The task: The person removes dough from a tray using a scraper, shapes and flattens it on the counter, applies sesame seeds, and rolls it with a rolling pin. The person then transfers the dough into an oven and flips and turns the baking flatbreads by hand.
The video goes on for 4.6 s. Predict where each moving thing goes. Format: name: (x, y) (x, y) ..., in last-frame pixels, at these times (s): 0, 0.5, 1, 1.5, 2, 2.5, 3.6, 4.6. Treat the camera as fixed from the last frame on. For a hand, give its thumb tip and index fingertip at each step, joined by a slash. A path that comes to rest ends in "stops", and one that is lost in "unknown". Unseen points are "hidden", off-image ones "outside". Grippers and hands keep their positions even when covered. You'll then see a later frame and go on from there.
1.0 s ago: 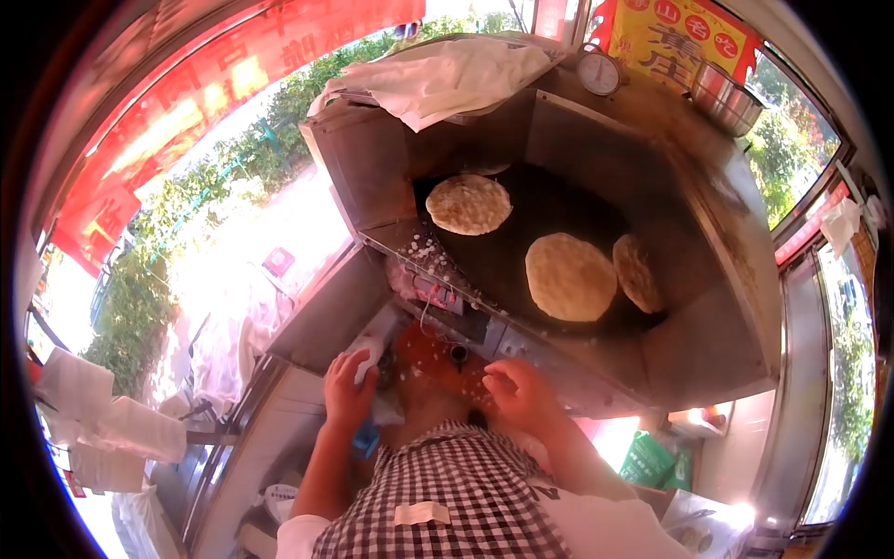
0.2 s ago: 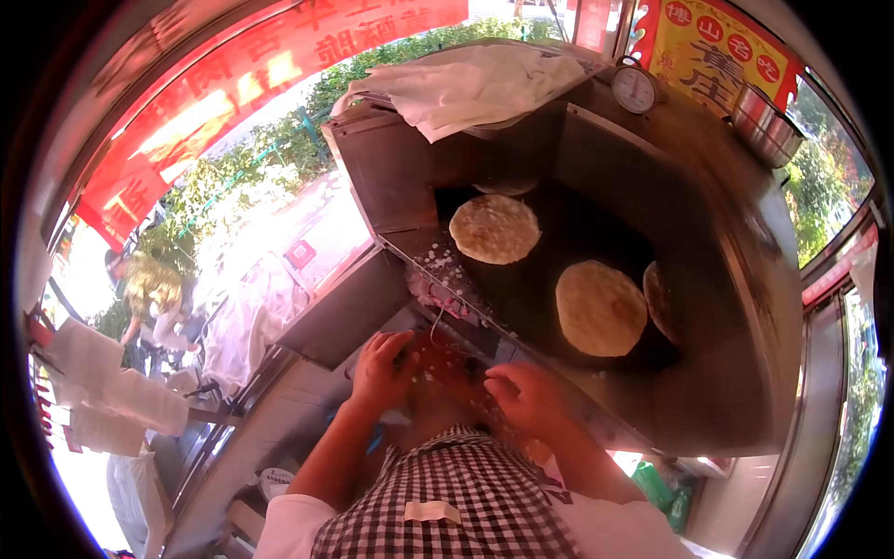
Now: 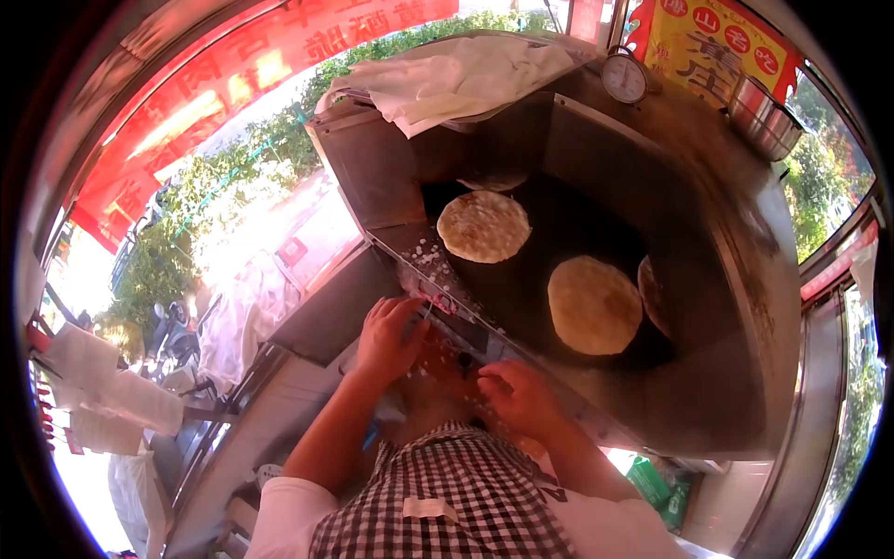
round browned flatbread: (483, 226) (491, 230) (502, 252) (513, 263) (519, 269) (531, 279) (550, 286) (586, 306)
left hand: (423, 325)/(418, 301) (505, 248)/(489, 223) (495, 266)/(507, 241) (503, 281)/(517, 261) (504, 287)/(519, 275) (523, 291)/(532, 278) (521, 295)/(523, 268) (553, 331)/(570, 306)
right hand: (482, 384)/(485, 373) (519, 386)/(522, 376) (521, 378)/(528, 370) (550, 309)/(556, 302) (551, 314)/(555, 312) (578, 309)/(580, 310) (545, 366)/(542, 356) (534, 384)/(530, 382)

